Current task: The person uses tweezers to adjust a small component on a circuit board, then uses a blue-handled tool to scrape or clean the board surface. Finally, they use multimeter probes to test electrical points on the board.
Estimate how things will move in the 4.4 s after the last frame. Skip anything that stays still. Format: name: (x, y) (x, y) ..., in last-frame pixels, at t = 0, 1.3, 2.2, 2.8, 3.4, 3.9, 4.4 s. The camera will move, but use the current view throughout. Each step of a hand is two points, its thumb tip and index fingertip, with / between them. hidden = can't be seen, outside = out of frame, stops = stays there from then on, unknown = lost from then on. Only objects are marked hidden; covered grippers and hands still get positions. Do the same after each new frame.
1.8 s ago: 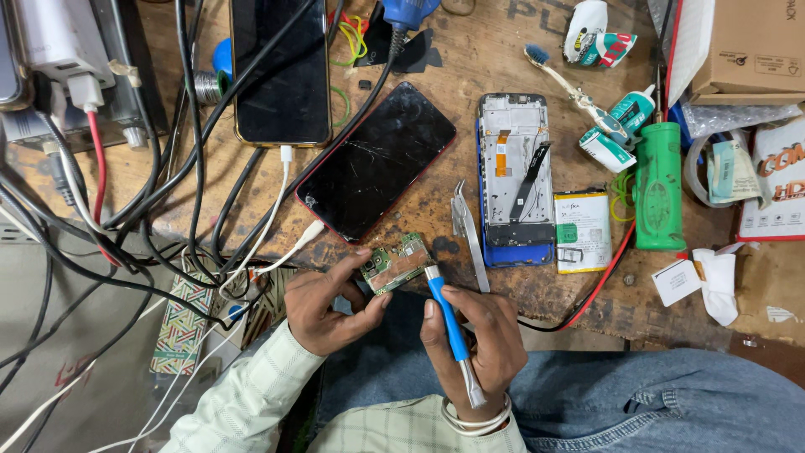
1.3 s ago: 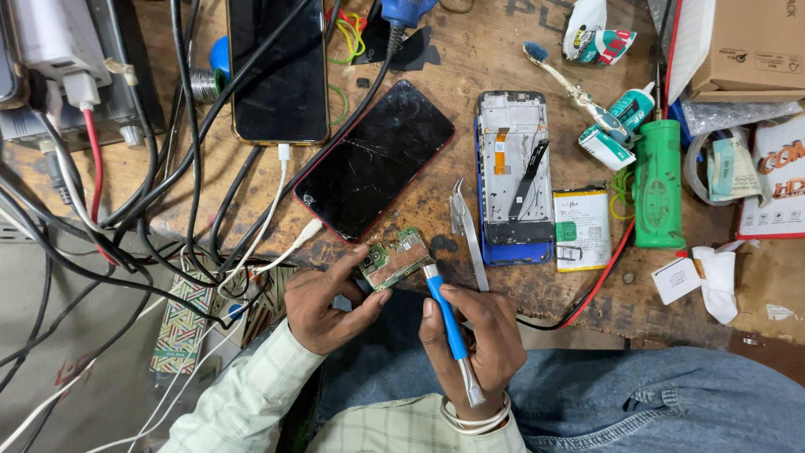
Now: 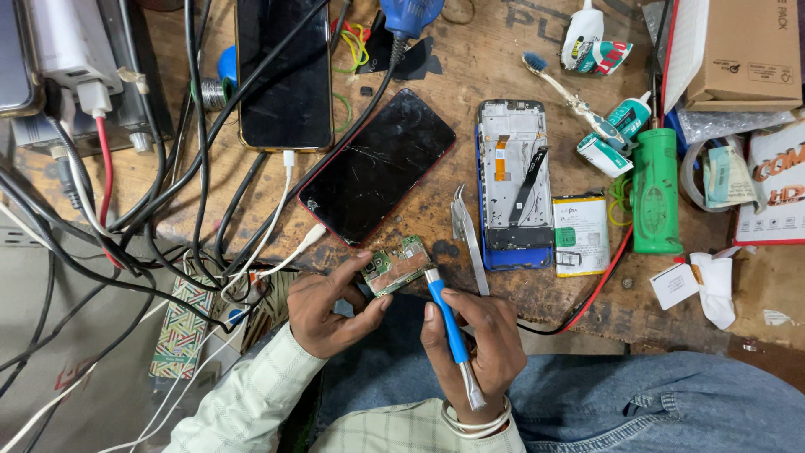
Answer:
blue-handled scraper tool: (454, 337) (453, 336) (489, 328) (445, 334) (452, 334) (458, 333) (698, 316)
left hand: (386, 298)/(366, 251) (385, 299)/(366, 252) (389, 295)/(369, 252) (392, 297)/(371, 252) (391, 296)/(371, 251) (390, 297)/(371, 252) (381, 291)/(346, 242)
right hand: (425, 308)/(448, 292) (425, 309)/(449, 294) (444, 300)/(462, 280) (412, 303)/(428, 284) (415, 301)/(432, 281) (417, 308)/(434, 287) (647, 309)/(656, 297)

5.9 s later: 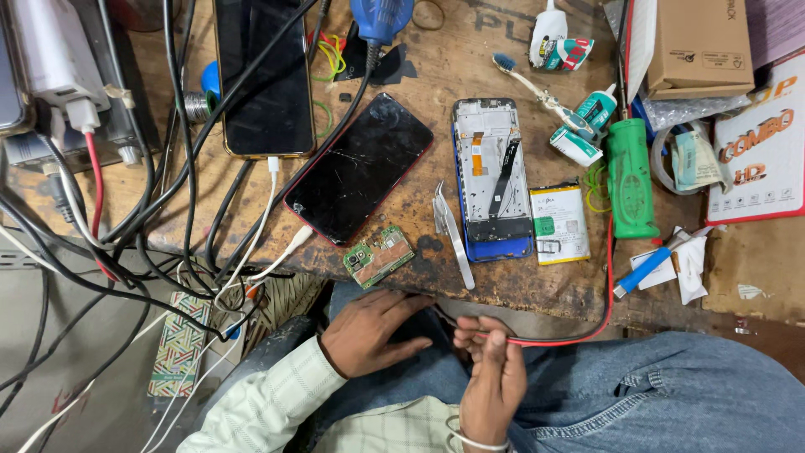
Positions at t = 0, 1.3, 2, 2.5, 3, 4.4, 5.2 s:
red-tipped multimeter probe: hidden hidden hidden (496, 416) (460, 372) hidden (475, 333)
black-tipped multimeter probe: hidden hidden hidden hidden (431, 405) (355, 386) (341, 380)
left hand: (425, 346)/(426, 303) (470, 406)/(488, 382) (448, 409)/(470, 402) (441, 375)/(457, 351) (430, 367)/(430, 362) (389, 327)/(367, 336) (389, 312)/(362, 320)
right hand: (500, 340)/(484, 323) (667, 452)/(652, 426) (448, 388)/(446, 347) (476, 413)/(477, 383) (465, 396)/(476, 393) unknown

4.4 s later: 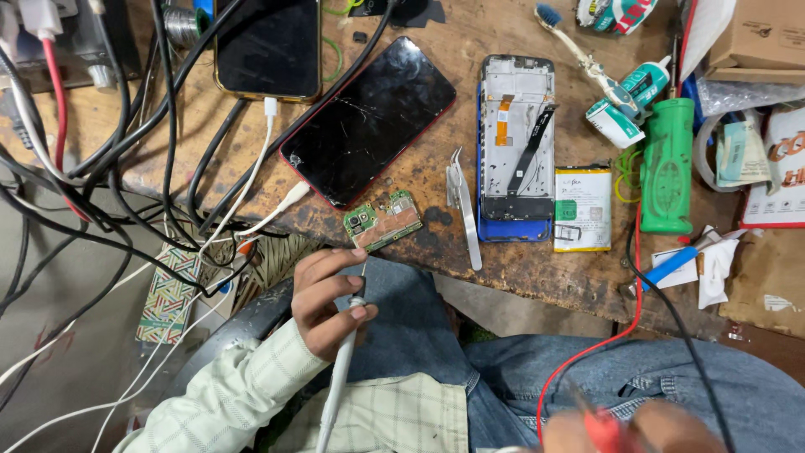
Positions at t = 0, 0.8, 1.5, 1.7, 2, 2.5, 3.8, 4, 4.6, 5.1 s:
red-tipped multimeter probe: hidden (473, 318) (464, 330) (459, 327) (457, 328) stops
black-tipped multimeter probe: (342, 359) (328, 352) (326, 350) (324, 351) (322, 352) stops
left hand: (382, 301)/(358, 309) (384, 287)/(355, 292) (385, 287)/(354, 290) (385, 286)/(354, 290) (382, 287)/(354, 290) (382, 286)/(352, 290) (374, 285)/(349, 290) stops

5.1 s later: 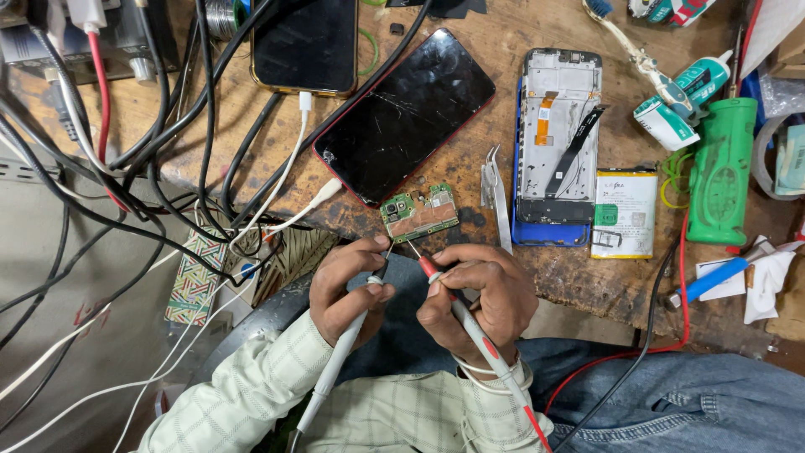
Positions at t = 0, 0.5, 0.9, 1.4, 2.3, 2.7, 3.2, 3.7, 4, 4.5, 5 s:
red-tipped multimeter probe: (477, 333) (476, 333) (477, 335) (477, 333) (502, 313) (505, 315) (525, 323) (519, 323) stops
right hand: (425, 281)/(452, 277) (419, 290)/(451, 279) (421, 291)/(453, 277) (421, 288)/(452, 279) (436, 274)/(454, 256) (435, 280)/(458, 257) (462, 271)/(487, 257) (456, 271)/(480, 257) (454, 273)/(479, 256) stops

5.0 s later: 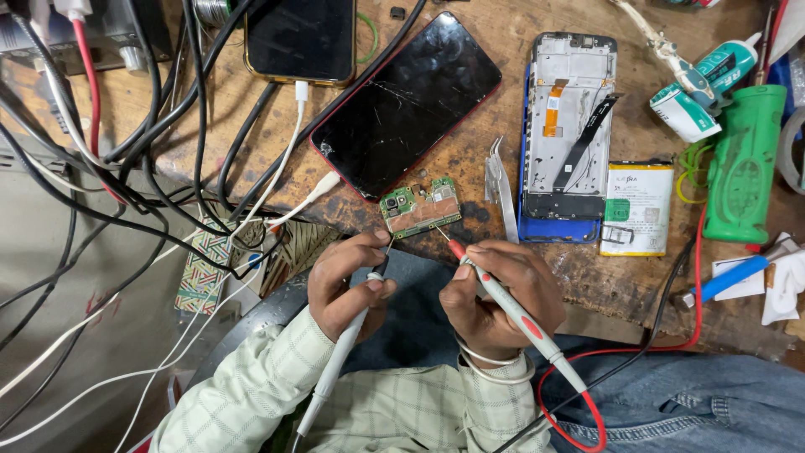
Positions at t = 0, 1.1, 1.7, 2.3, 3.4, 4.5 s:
red-tipped multimeter probe: (518, 317) (496, 311) (506, 309) stops
black-tipped multimeter probe: (341, 352) (330, 329) (337, 330) stops
left hand: (397, 274)/(373, 284) (380, 264)/(362, 270) (391, 263)/(367, 270) stops
right hand: (452, 267)/(478, 249) (438, 259)/(465, 246) (456, 254)/(482, 242) (450, 259)/(481, 242) stops

